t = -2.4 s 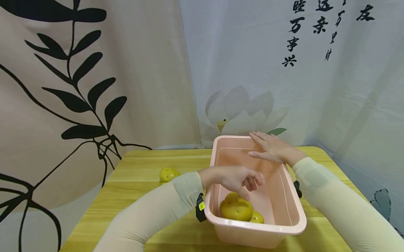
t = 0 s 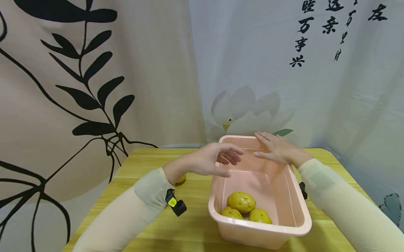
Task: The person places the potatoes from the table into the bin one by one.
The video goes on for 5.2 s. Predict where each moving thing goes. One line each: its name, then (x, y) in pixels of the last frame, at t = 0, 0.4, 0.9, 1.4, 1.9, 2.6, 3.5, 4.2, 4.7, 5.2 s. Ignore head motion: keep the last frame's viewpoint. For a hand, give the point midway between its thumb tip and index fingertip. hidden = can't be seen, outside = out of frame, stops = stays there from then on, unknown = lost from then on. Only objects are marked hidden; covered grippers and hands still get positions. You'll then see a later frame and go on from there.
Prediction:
left hand: (234, 164) (218, 160) (200, 160) (187, 163) (177, 169) (166, 179) (169, 184) stops

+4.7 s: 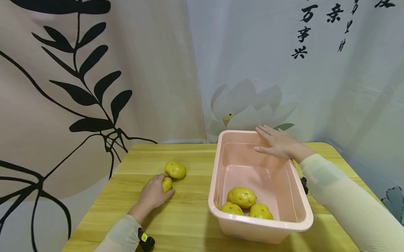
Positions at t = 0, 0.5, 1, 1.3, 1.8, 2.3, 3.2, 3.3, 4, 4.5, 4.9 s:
oblong yellow potato: (165, 187) (166, 187) (171, 189) (180, 191) (192, 191) (197, 189) (193, 183) (193, 183) (189, 178) (184, 176) (186, 175)
left hand: (168, 182) (167, 181) (174, 186) (183, 188) (195, 189) (201, 186) (199, 177) (198, 176) (193, 168) stops

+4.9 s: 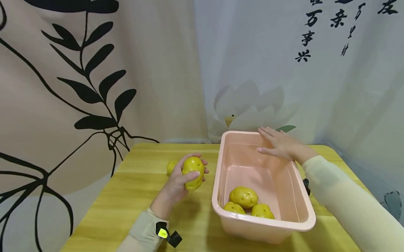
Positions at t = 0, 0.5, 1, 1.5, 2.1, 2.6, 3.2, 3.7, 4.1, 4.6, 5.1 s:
oblong yellow potato: (193, 173) (204, 162) (215, 157) (229, 157) (241, 163) (246, 169) (248, 172) (245, 176) (233, 192) stops
left hand: (197, 164) (209, 154) (222, 148) (239, 151) (251, 162) (256, 171) (257, 176) (253, 179) (252, 179) (253, 178) (256, 176)

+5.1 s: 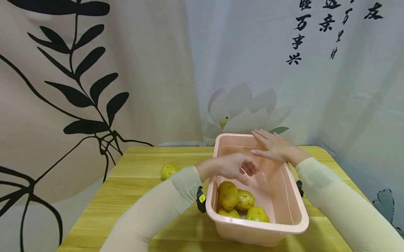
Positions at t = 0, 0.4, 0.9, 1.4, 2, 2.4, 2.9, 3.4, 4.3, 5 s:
left hand: (250, 177) (249, 174) (245, 172) (225, 165) (191, 161) (178, 162) (173, 163) (175, 172) (180, 175) (178, 175)

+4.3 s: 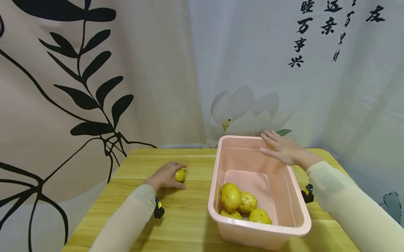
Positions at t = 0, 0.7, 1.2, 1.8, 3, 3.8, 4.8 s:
rounder yellow potato: (178, 175) (178, 173) (177, 172) (180, 176) (192, 176) (195, 167) (210, 154)
left hand: (182, 176) (181, 176) (179, 175) (182, 179) (196, 177) (200, 166) (213, 155)

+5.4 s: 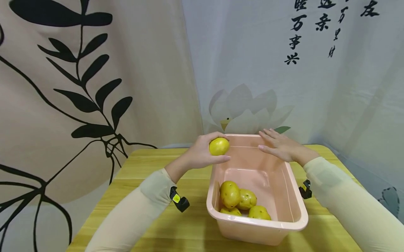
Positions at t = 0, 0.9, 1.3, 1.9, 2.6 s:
rounder yellow potato: (218, 147) (231, 171) (247, 170) stops
left hand: (226, 149) (239, 156) (240, 159) (239, 158) (228, 152)

